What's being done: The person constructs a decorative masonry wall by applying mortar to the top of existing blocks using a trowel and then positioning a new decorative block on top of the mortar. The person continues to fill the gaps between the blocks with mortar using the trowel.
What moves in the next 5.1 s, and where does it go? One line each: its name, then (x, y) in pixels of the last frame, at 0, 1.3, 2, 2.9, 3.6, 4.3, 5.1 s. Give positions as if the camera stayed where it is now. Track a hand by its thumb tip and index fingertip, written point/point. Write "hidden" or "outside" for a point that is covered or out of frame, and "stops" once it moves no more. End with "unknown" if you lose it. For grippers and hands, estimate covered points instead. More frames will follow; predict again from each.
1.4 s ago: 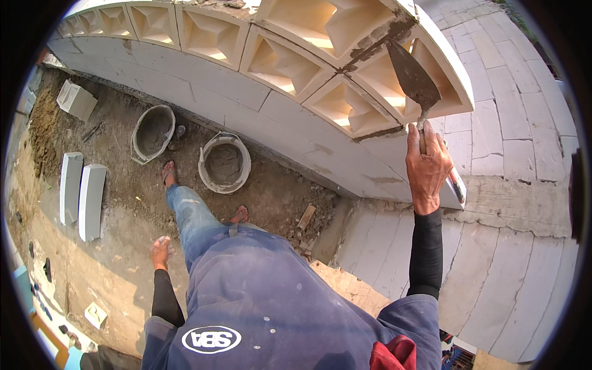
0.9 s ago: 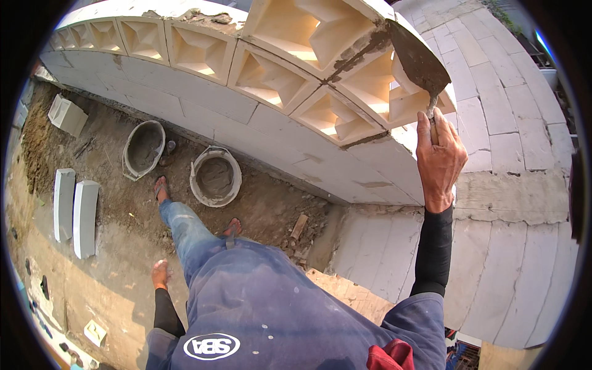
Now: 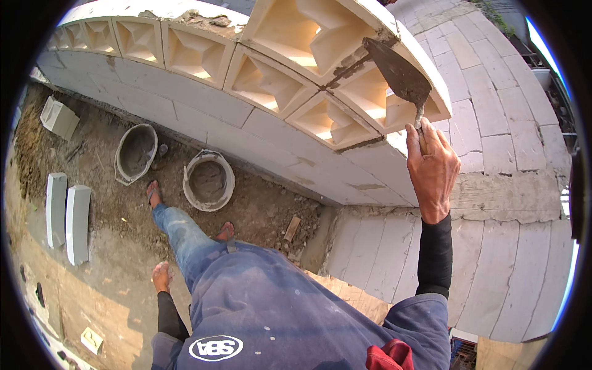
pointed metal trowel with wooden handle: (410, 83) (363, 104) (343, 108) (359, 78) (384, 89) (371, 105) (360, 112)
left hand: (165, 262)/(164, 261) (155, 262)/(150, 258) stops
right hand: (414, 127)/(427, 118) (366, 142)/(378, 136) (355, 145)/(359, 145) (355, 123)/(351, 121) (372, 131)/(378, 129) (365, 145)/(376, 138) (359, 149)/(369, 145)

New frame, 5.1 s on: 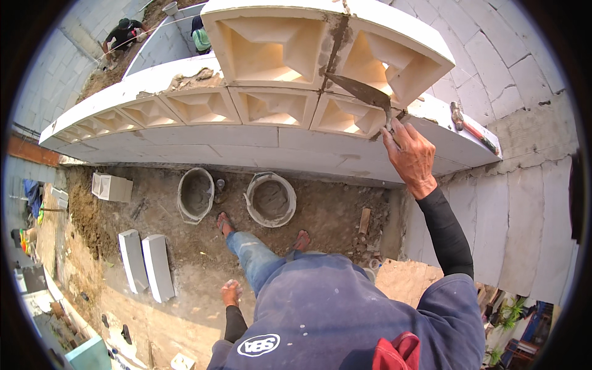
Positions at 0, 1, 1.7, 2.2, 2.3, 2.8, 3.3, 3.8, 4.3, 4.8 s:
pointed metal trowel with wooden handle: (371, 95) (356, 126) (383, 78) (373, 95) (368, 96) (382, 80) (368, 74) (344, 94) (358, 44) (400, 50)
left hand: (235, 281)/(233, 279) (228, 277)/(227, 277) (231, 280)/(227, 275) (227, 280)/(222, 275) (226, 279)/(220, 274) (225, 278)/(219, 274) (222, 277)/(217, 271) (228, 281)/(223, 278) (233, 258)/(229, 254) (199, 251)/(198, 248)
right hand: (384, 133)/(393, 125) (374, 147)/(382, 140) (404, 117)/(415, 106) (383, 136)/(392, 126) (380, 137)/(389, 128) (394, 121)/(404, 112) (382, 115)/(391, 106) (365, 133)/(368, 129) (401, 58)/(403, 100) (430, 38)/(434, 84)

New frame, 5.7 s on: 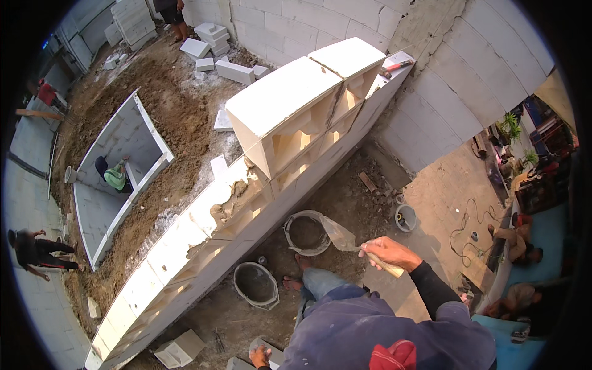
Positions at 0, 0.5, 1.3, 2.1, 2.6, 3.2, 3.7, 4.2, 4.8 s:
pointed metal trowel with wooden handle: (345, 240) (298, 246) (269, 234) (275, 197) (278, 215) (279, 202) (238, 198) (263, 280) (320, 241)
left hand: (261, 345)/(257, 343) (240, 333)/(233, 331) outside outside outside (233, 369)/(229, 368) (226, 367)/(221, 361) (200, 358)/(197, 351) (188, 367)/(186, 368)
right hand: (365, 244)/(364, 257) (326, 260)/(326, 260) (292, 262)/(302, 258) (286, 215)/(293, 232) (279, 240)/(280, 254) (290, 225)/(293, 241) (254, 215)/(262, 231) (279, 304)/(291, 309) (322, 249)/(324, 253)

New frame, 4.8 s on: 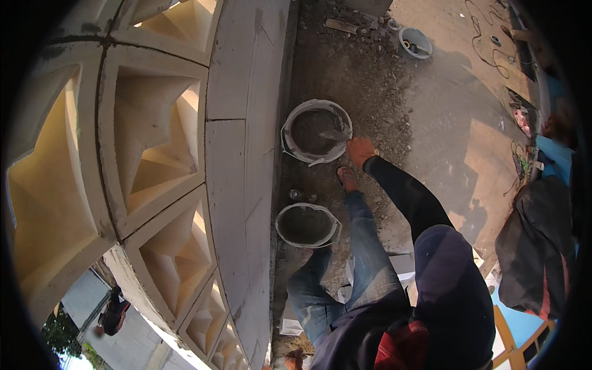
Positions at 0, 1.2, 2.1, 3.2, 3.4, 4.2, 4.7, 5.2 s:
pointed metal trowel with wooden handle: (339, 136) (330, 175) (192, 247) (210, 313) (173, 302) (195, 301) (122, 244) (134, 285)
left hand: (304, 347)/(303, 349) (310, 329)/(309, 325) (298, 309)/(301, 307) (302, 306)/(307, 302) (300, 309)/(304, 305) (296, 306)/(301, 303) (295, 311)/(301, 306) (313, 308)/(320, 303)
right hand: (348, 145)/(354, 147) (356, 197)/(354, 196) (242, 272)/(229, 259) (235, 337)/(276, 325) (194, 325)/(233, 315) (226, 328)/(274, 320) (128, 256)/(167, 255) (149, 314)/(194, 316)

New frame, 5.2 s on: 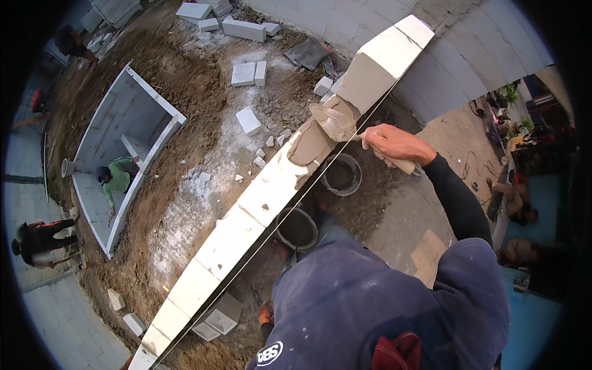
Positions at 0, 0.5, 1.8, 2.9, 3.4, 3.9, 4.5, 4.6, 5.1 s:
pointed metal trowel with wooden handle: (339, 126) (351, 121) (365, 126) (348, 127) (334, 131) (320, 176) (339, 174) (356, 187) (352, 186)
left hand: (265, 299)/(271, 300) (251, 288)/(252, 291) (247, 289)/(246, 291) (251, 291)/(249, 292) (263, 292)/(264, 292) (258, 295)/(258, 296) (240, 297)/(238, 297) (243, 302)/(240, 300) (238, 327)/(234, 329)
right hand: (365, 135)/(373, 151) (368, 128)/(371, 145) (374, 146)/(381, 152) (360, 139)/(359, 152) (357, 139)/(359, 154) (344, 194)/(349, 194) (357, 194)/(357, 200) (375, 207)/(375, 212) (359, 195)/(361, 193)

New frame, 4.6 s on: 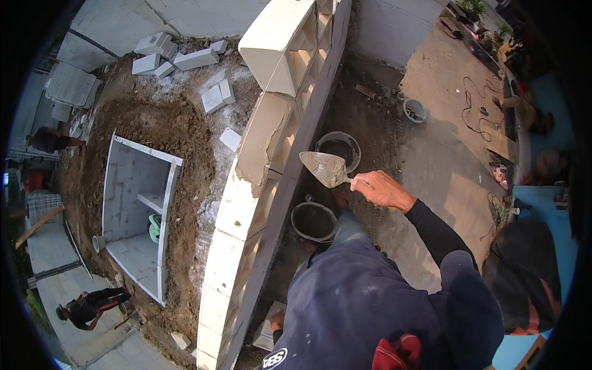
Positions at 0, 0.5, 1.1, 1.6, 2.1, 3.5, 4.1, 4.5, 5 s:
pointed metal trowel with wooden handle: (329, 170) (353, 161) (334, 171) (342, 159) (338, 120) (330, 96) (296, 77) (361, 142) (348, 152)
left hand: (283, 308)/(281, 307) (280, 333)/(279, 335) (289, 345)/(290, 352) (285, 319)/(285, 323) (291, 298)/(292, 296) (292, 297)/(294, 295) (289, 300)/(292, 301) (293, 308)/(294, 310) (283, 341)/(285, 346)
right hand: (355, 182)/(361, 186) (362, 168)/(364, 165) (339, 172)/(342, 173) (357, 166)/(359, 166) (355, 149)/(360, 147) (353, 112)/(358, 104) (320, 98)/(323, 107) (375, 161)/(382, 158) (348, 161)/(349, 160)

